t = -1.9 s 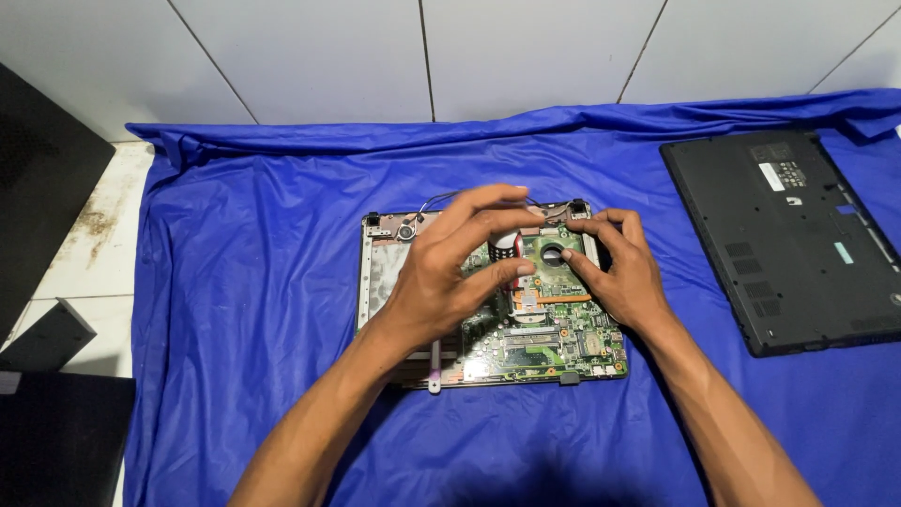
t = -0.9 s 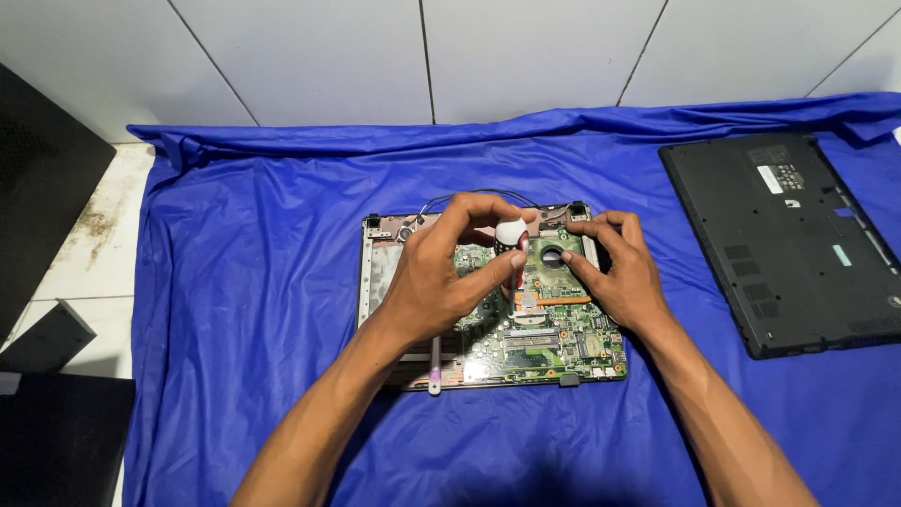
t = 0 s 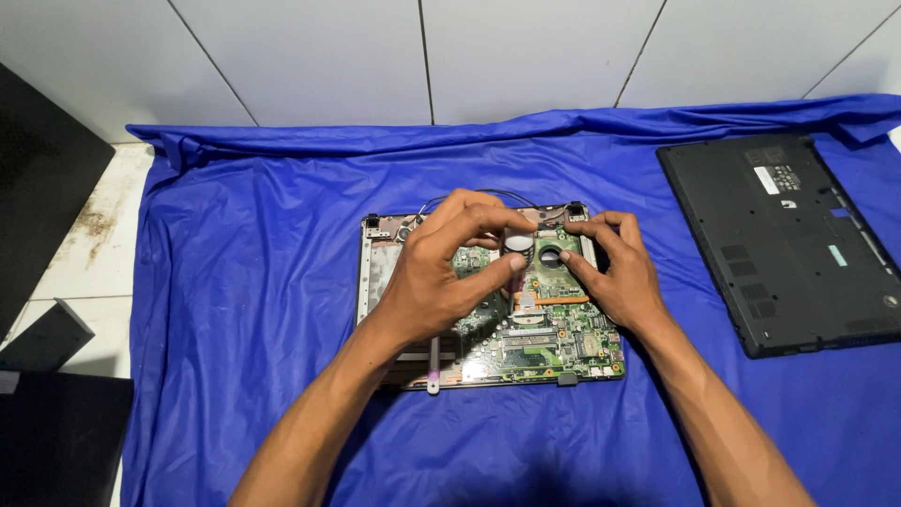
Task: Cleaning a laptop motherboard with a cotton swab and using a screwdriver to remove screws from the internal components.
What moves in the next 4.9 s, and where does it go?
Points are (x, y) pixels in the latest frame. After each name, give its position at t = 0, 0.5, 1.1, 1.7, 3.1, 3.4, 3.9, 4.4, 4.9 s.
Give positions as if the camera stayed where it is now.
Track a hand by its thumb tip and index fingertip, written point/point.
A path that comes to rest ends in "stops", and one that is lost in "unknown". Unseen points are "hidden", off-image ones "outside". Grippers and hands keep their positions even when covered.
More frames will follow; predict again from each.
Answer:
red and white screwdriver: (514, 273) (507, 273) (459, 281) (451, 327) (450, 330) (441, 300) (435, 275) (438, 275) (442, 278)
left hand: (521, 258)/(525, 223) (504, 257)/(521, 219) (457, 267)/(451, 217) (452, 313)/(448, 272) (458, 321)/(449, 273) (428, 289)/(414, 250) (432, 261)/(422, 227) (433, 260)/(426, 224) (442, 265)/(437, 230)

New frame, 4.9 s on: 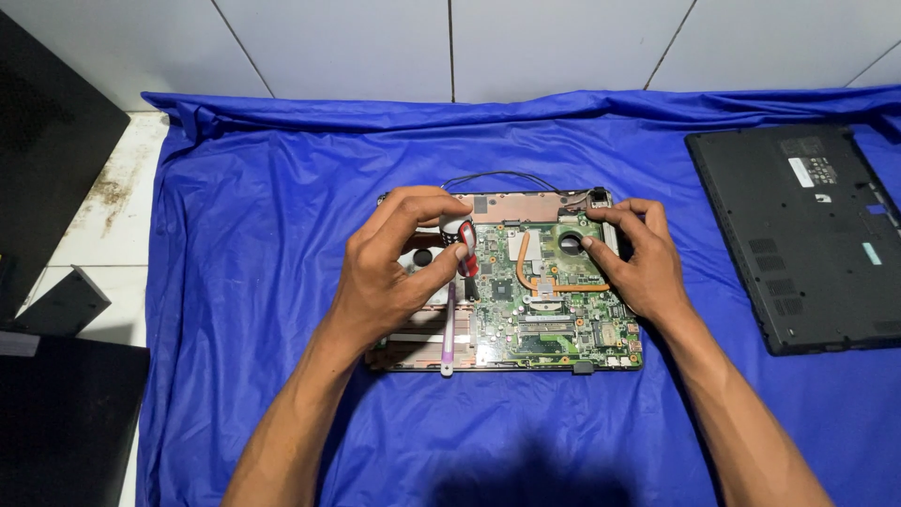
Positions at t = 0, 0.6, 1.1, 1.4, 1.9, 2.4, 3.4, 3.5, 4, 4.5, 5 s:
red and white screwdriver: (466, 258) (477, 252) (476, 253) (477, 253) (479, 254) (480, 254) (481, 252) (481, 254) (525, 224) (499, 230) (513, 215)
left hand: (466, 244)/(464, 208) (479, 231)/(483, 194) (478, 233)/(481, 194) (476, 232)/(480, 195) (479, 234)/(485, 197) (478, 235)/(492, 201) (468, 260)/(469, 228) (449, 258)/(457, 232) (445, 270)/(453, 243) stops
right hand: (586, 241)/(593, 212) (586, 241)/(592, 212) (587, 240)/(593, 212) (585, 240)/(592, 213) (587, 241)/(592, 213) (586, 241)/(591, 213) (479, 259)/(468, 207) (480, 258)/(474, 212) (519, 230)/(541, 157) (495, 234)/(496, 173) (514, 207)/(528, 151)

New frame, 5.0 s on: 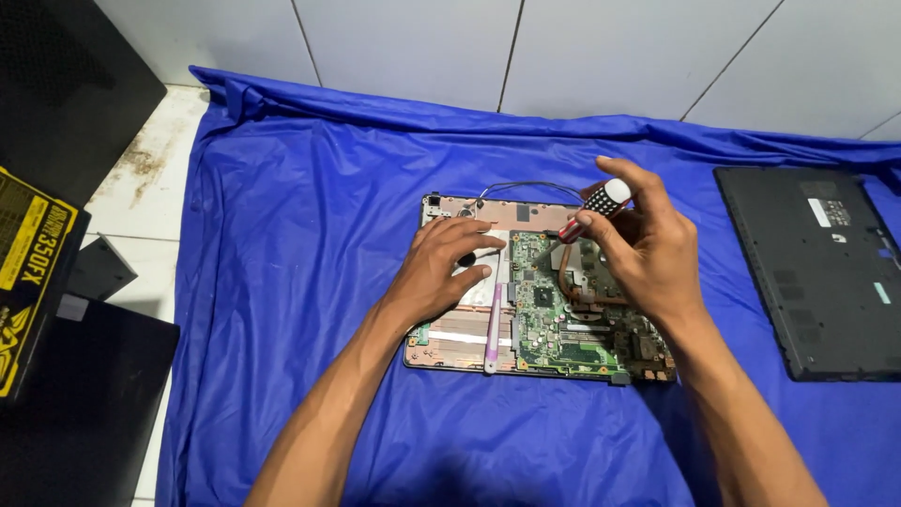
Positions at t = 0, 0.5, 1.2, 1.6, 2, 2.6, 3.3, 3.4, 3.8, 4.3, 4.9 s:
red and white screwdriver: (583, 221) (584, 219) (605, 195) (598, 191) (589, 189) (586, 194) (706, 195) (708, 199) (696, 196) stops
right hand: (583, 214)/(607, 161) (584, 215)/(604, 158) (605, 187)/(638, 130) (606, 177)/(633, 126) (586, 177)/(613, 125) (591, 184)/(609, 131) (722, 182)/(757, 128) (723, 187)/(756, 133) (706, 189)/(735, 138) (704, 190)/(733, 136) (690, 196)/(719, 145)

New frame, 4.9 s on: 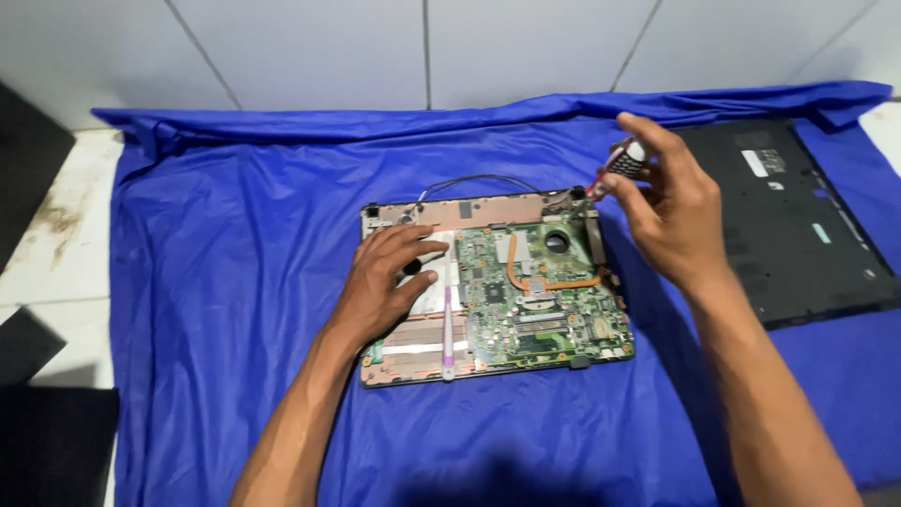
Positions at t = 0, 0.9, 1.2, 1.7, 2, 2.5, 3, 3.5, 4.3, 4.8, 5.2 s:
red and white screwdriver: (610, 175) (684, 239) (671, 230) (666, 230) (665, 234) (663, 253) (668, 242) (678, 253) (673, 256) (686, 279) (684, 280)
right hand: (609, 174)/(625, 120) (686, 242)/(726, 185) (674, 232)/(707, 180) (671, 232)/(692, 183) (668, 237)/(694, 187) (678, 266)/(688, 214) (673, 244)/(694, 197) (680, 256)/(709, 198) (672, 254)/(703, 205) (682, 277)/(725, 229) (681, 281)/(719, 230)

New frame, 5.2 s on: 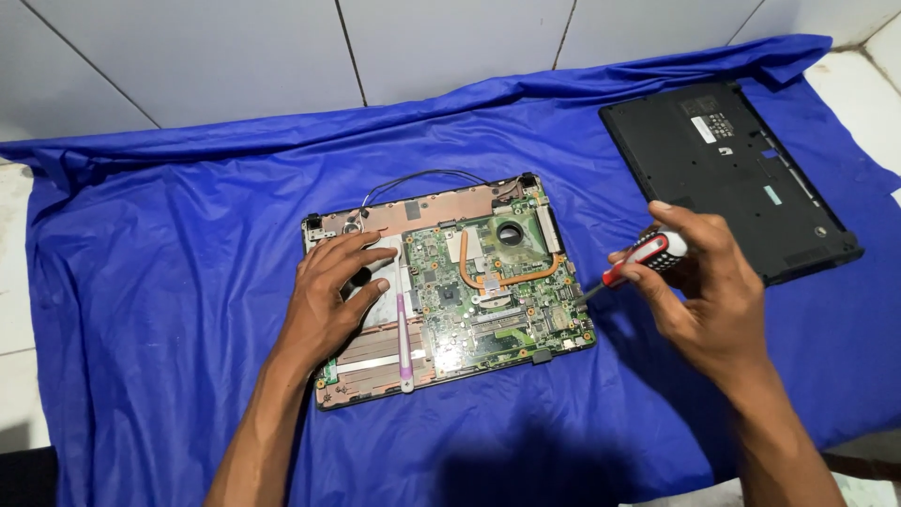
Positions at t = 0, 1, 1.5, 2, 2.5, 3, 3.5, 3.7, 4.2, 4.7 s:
red and white screwdriver: (629, 266) (649, 295) (650, 299) (628, 283) (576, 276) (583, 281) (574, 318) (572, 320) (655, 271) (647, 298)
purple and white toothbrush: (401, 317) (401, 317) (401, 317) (401, 317) (401, 317) (401, 317) (401, 317) (401, 317) (401, 317) (422, 324)
left hand: (385, 283)/(392, 254) (385, 284)/(393, 254) (384, 283)/(393, 254) (384, 284)/(392, 254) (384, 286)/(391, 255) (383, 284)/(391, 254) (383, 283)/(391, 254) (383, 284)/(391, 255) (382, 283)/(388, 249) (398, 296)/(404, 284)
right hand: (627, 267)/(658, 212) (651, 299)/(686, 250) (653, 307)/(685, 253) (628, 293)/(663, 236) (573, 288)/(597, 230) (581, 287)/(608, 235) (572, 325)/(595, 267) (572, 329)/(595, 274) (644, 287)/(710, 278) (625, 330)/(627, 318)

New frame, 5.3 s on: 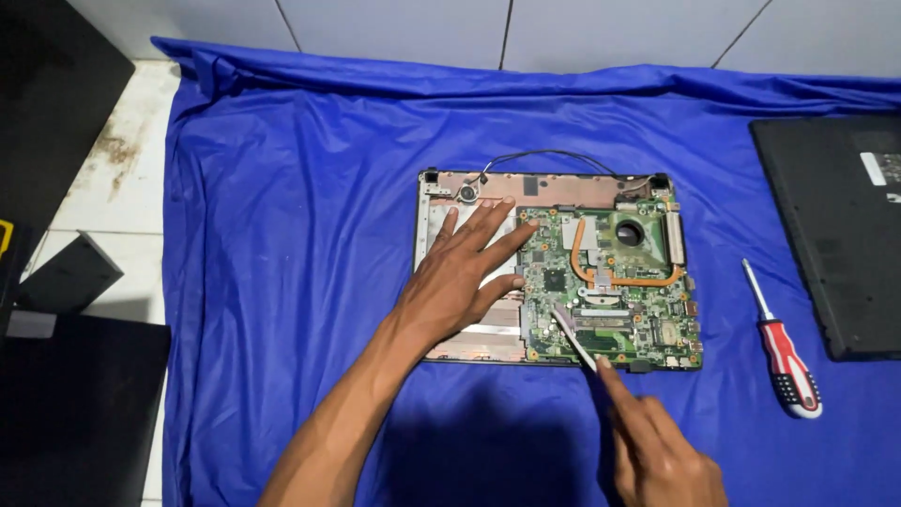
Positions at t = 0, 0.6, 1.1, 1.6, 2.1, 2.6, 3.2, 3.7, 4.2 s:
purple and white toothbrush: (590, 361) (604, 354) (597, 368) (564, 342) (547, 369) (543, 337) (577, 272) (582, 255) (585, 240)
right hand: (622, 415)/(607, 365) (641, 408)/(620, 353) (632, 426)/(609, 368) (551, 417)/(567, 343) (562, 435)/(560, 375) (537, 404)/(551, 336) (589, 311)/(580, 268) (588, 291)/(583, 258) (586, 280)/(591, 239)

